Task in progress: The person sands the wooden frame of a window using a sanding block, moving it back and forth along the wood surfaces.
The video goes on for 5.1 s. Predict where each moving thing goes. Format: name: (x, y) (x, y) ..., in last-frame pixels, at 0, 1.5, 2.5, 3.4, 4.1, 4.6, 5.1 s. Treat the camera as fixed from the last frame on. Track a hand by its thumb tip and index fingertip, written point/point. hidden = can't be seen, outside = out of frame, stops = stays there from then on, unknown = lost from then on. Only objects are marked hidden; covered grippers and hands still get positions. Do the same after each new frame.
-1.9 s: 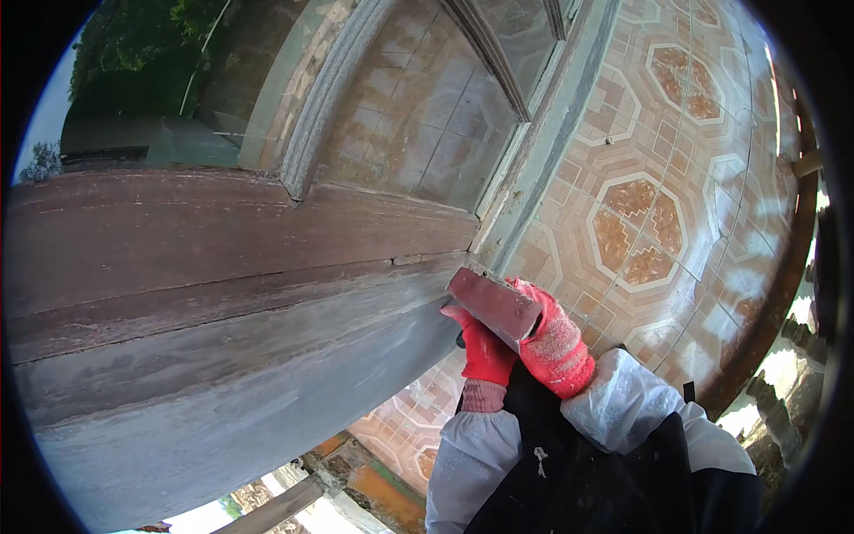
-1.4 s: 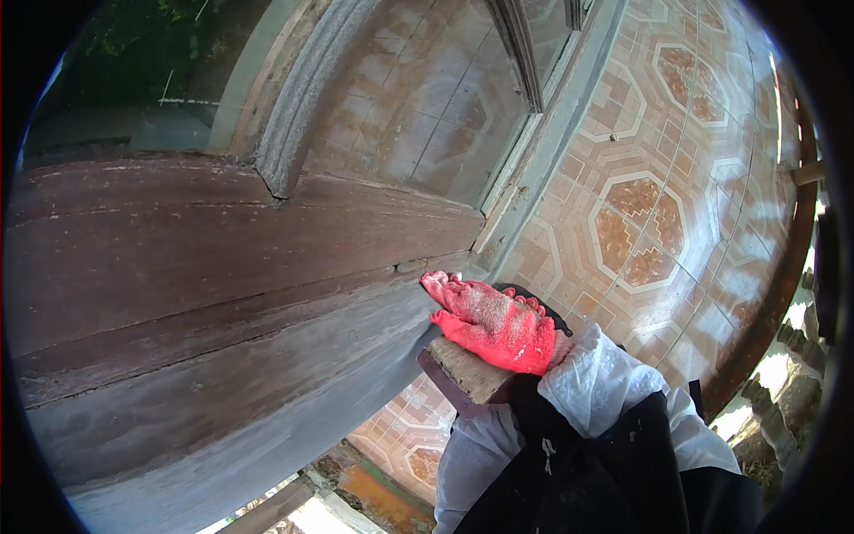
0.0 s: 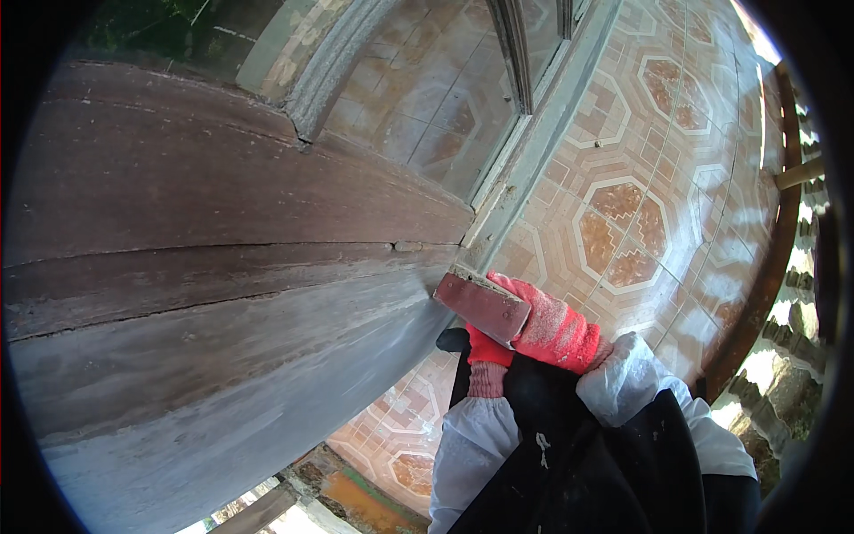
wooden sanding block with maroon sandpaper: (480, 304) (404, 310) (456, 278) (434, 293) (444, 290) (455, 288) (447, 328)
right hand: (494, 331)/(489, 273) (436, 319)/(433, 273) (470, 291)/(467, 260) (464, 306)/(462, 272) (470, 307)/(464, 267) (472, 305)/(474, 269) (471, 341)/(462, 304)

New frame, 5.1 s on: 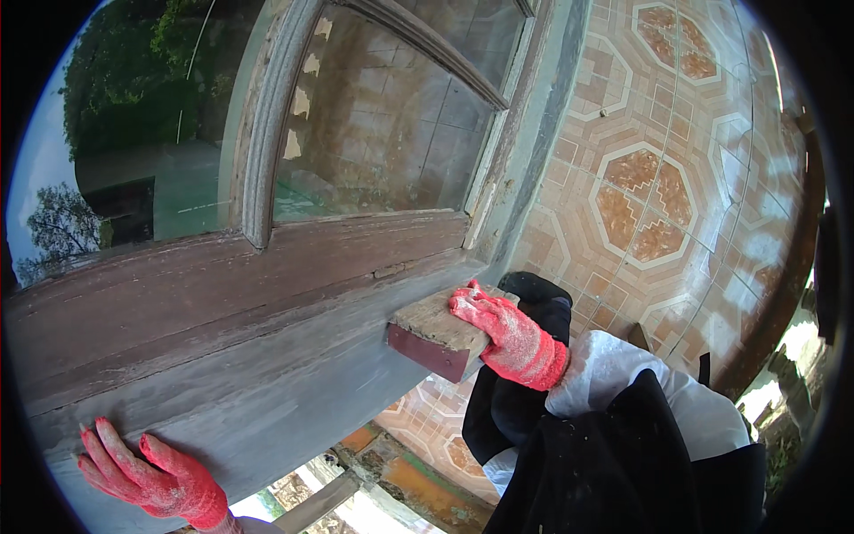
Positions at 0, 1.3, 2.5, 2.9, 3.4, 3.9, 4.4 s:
wooden sanding block with maroon sandpaper: (440, 331) (464, 285) (486, 272) (281, 346) (287, 334) (212, 350) (216, 345)
left hand: (129, 435)/(92, 414) (134, 435)/(95, 415) (147, 425)/(109, 409) (155, 402)/(105, 408) (154, 397)/(100, 413) (150, 397)/(98, 406) (147, 415)/(95, 422)
right hand: (469, 339)/(446, 311) (473, 291)/(467, 263) (494, 290)/(500, 258) (354, 354)/(323, 302) (320, 372)/(288, 309) (267, 384)/(212, 314) (269, 382)/(221, 314)

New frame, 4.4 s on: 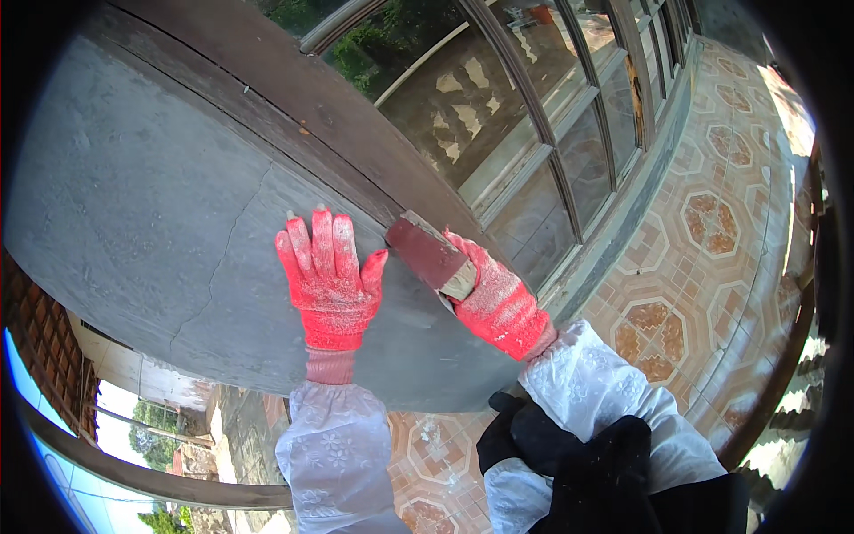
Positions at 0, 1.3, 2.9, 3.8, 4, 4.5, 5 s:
wooden sanding block with maroon sandpaper: (431, 255) (450, 294) (517, 319) (501, 313) (495, 317) (452, 263) (412, 232)
left hand: (370, 249)/(338, 215) (354, 249)/(326, 213) (350, 240)/(328, 200) (357, 247)/(329, 208) (360, 251)/(329, 215) (378, 258)/(349, 225) (205, 216)/(164, 203)
right hand: (446, 290)/(450, 242) (481, 320)/(483, 277) (505, 332)/(506, 307) (502, 330)/(508, 302) (505, 333)/(508, 303) (455, 291)/(462, 244) (421, 254)/(435, 210)

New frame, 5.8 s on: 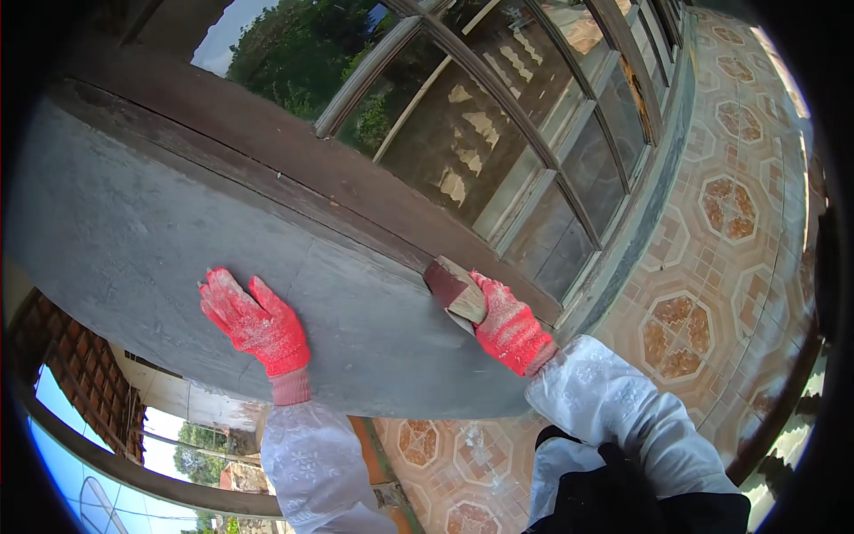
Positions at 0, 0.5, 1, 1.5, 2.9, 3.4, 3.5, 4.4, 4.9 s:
wooden sanding block with maroon sandpaper: (455, 291) (448, 286) (355, 253) (375, 262) (383, 287) (403, 281) (379, 272) (411, 270) (379, 257)
right hand: (464, 311)/(463, 263) (458, 311)/(455, 262) (391, 290)/(382, 229) (415, 294)/(412, 237) (421, 306)/(411, 258) (438, 315)/(431, 260) (417, 312)/(408, 250) (432, 302)/(428, 249) (406, 288)/(401, 232)

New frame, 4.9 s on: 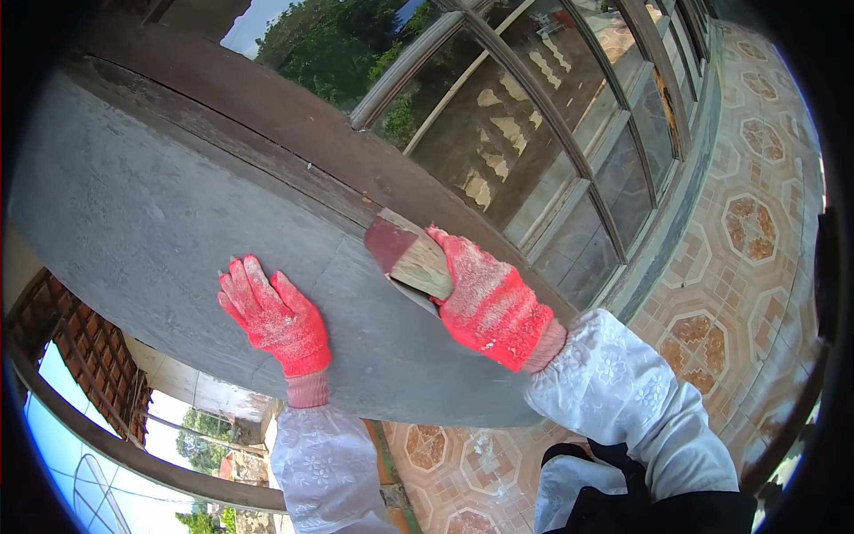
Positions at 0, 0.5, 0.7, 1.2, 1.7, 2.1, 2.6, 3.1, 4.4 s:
wooden sanding block with maroon sandpaper: (407, 256) (373, 241) (400, 250) (438, 271) (455, 283) (462, 286) (502, 307) (479, 307) (474, 301)
right hand: (434, 292)/(433, 231) (413, 279)/(408, 218) (434, 287)/(435, 229) (452, 305)/(451, 243) (471, 312)/(472, 258) (479, 316)/(480, 263) (507, 336)/(513, 288) (499, 336)/(497, 284) (497, 335)/(488, 278)

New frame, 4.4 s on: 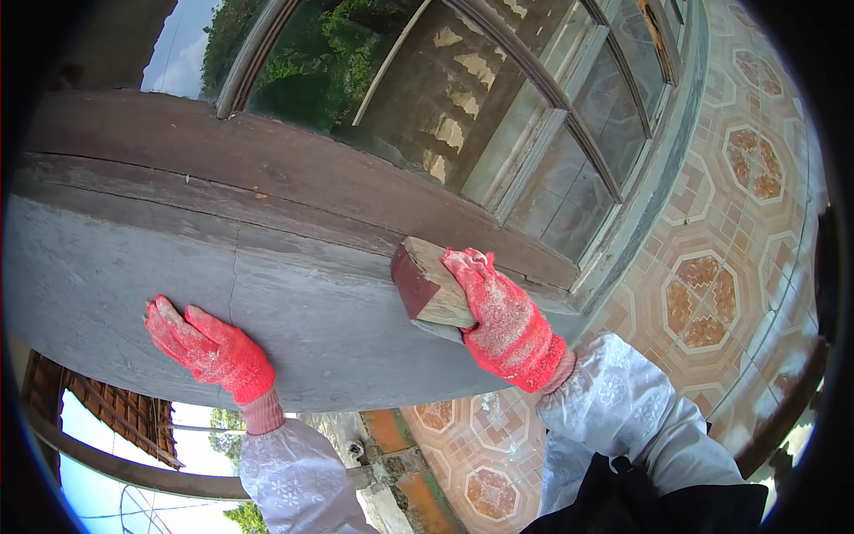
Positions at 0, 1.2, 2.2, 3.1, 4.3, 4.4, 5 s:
wooden sanding block with maroon sandpaper: (431, 283) (445, 281) (451, 288) (386, 277) (439, 278) (446, 286) (330, 221)
right hand: (466, 318)/(443, 254) (458, 304)/(433, 246) (464, 314)/(447, 259) (433, 312)/(408, 246) (451, 308)/(437, 245) (465, 310)/(452, 253) (363, 264)/(336, 186)

